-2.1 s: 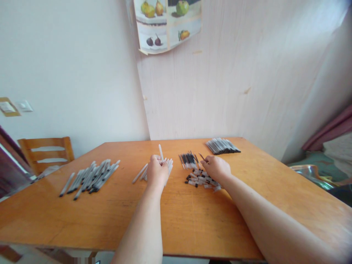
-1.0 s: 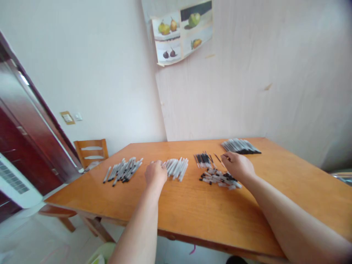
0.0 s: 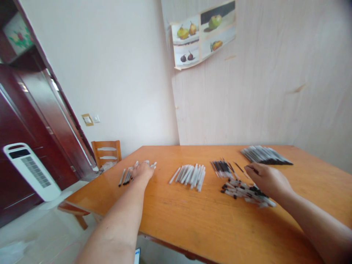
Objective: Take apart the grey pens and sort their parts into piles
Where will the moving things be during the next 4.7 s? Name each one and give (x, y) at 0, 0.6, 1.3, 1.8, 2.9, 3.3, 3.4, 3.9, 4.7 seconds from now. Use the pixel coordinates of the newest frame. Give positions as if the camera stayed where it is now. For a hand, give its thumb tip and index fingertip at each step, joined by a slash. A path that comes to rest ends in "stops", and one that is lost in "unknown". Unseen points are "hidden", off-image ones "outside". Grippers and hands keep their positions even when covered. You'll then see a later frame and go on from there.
grey pen: (152, 166) (158, 155) (237, 168) (241, 169) (213, 166) (211, 164) (213, 163) stops
left hand: (155, 165)/(149, 166) (158, 159)/(155, 160) (233, 177)/(230, 175) (240, 175)/(240, 180) (215, 168)/(219, 168) (215, 167)/(217, 166) (217, 166)/(218, 165) (223, 165)/(222, 166) (223, 165)/(221, 165)
right hand: (245, 169)/(248, 175) (246, 166)/(247, 171) (251, 158)/(251, 162) (250, 158)/(251, 164) (235, 181)/(236, 184) (234, 176)/(236, 182) (232, 176)/(234, 184) (229, 176)/(231, 182) (228, 176)/(232, 179)

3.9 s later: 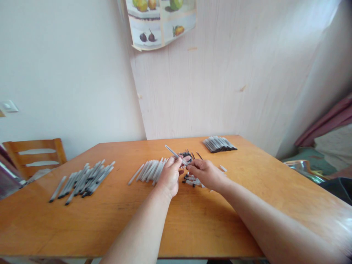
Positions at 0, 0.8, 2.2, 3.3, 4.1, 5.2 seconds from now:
grey pen: (176, 155) (174, 155) (170, 159) (146, 154) (159, 156) hidden
left hand: (183, 158)/(183, 159) (183, 158)/(182, 158) (179, 158)/(178, 161) (157, 153)/(157, 156) (159, 160)/(159, 161) (115, 175)/(114, 173)
right hand: (188, 167)/(190, 173) (187, 168)/(191, 170) (190, 170)/(192, 171) (202, 160)/(203, 163) stops

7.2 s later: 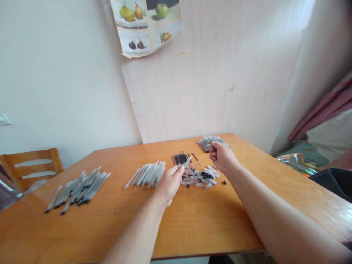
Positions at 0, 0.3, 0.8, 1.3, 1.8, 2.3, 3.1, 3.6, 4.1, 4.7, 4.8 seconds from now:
grey pen: (185, 164) (172, 164) (168, 161) (168, 158) (166, 159) (166, 160) (165, 161) (165, 164) (162, 164) (164, 164) (160, 163)
left hand: (184, 166)/(186, 173) (172, 164)/(177, 166) (170, 163)/(172, 163) (173, 161)/(173, 161) (172, 161)/(171, 162) (171, 161)/(171, 163) (171, 161)/(170, 163) (173, 162)/(171, 166) (168, 160)/(168, 165) (171, 161)/(170, 165) (167, 160)/(166, 164)
right hand: (209, 143)/(210, 148) (200, 161)/(199, 160) (193, 164)/(194, 168) (178, 169)/(181, 177) (179, 170)/(181, 175) (178, 169)/(182, 172) (178, 170)/(182, 172) (182, 173)/(183, 173) (183, 174)/(184, 174) (183, 171)/(184, 175) (184, 169)/(186, 173)

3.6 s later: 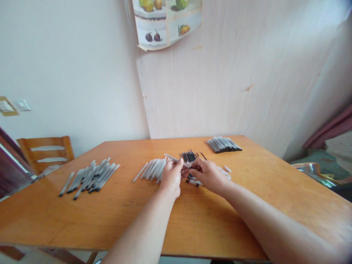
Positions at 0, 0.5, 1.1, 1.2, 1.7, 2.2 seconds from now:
grey pen: (175, 160) (172, 160) (174, 161) (170, 159) (156, 150) (161, 159)
thin black ink refill: hidden hidden hidden (186, 165) (201, 155) hidden
left hand: (184, 159)/(181, 163) (178, 156)/(178, 162) (182, 158)/(180, 162) (178, 156)/(176, 160) (162, 153)/(164, 157) (164, 162)/(163, 161)
right hand: (192, 171)/(193, 172) (193, 172)/(194, 172) (193, 169)/(194, 173) (195, 168)/(196, 172) (208, 159)/(210, 163) (205, 158)/(207, 161)

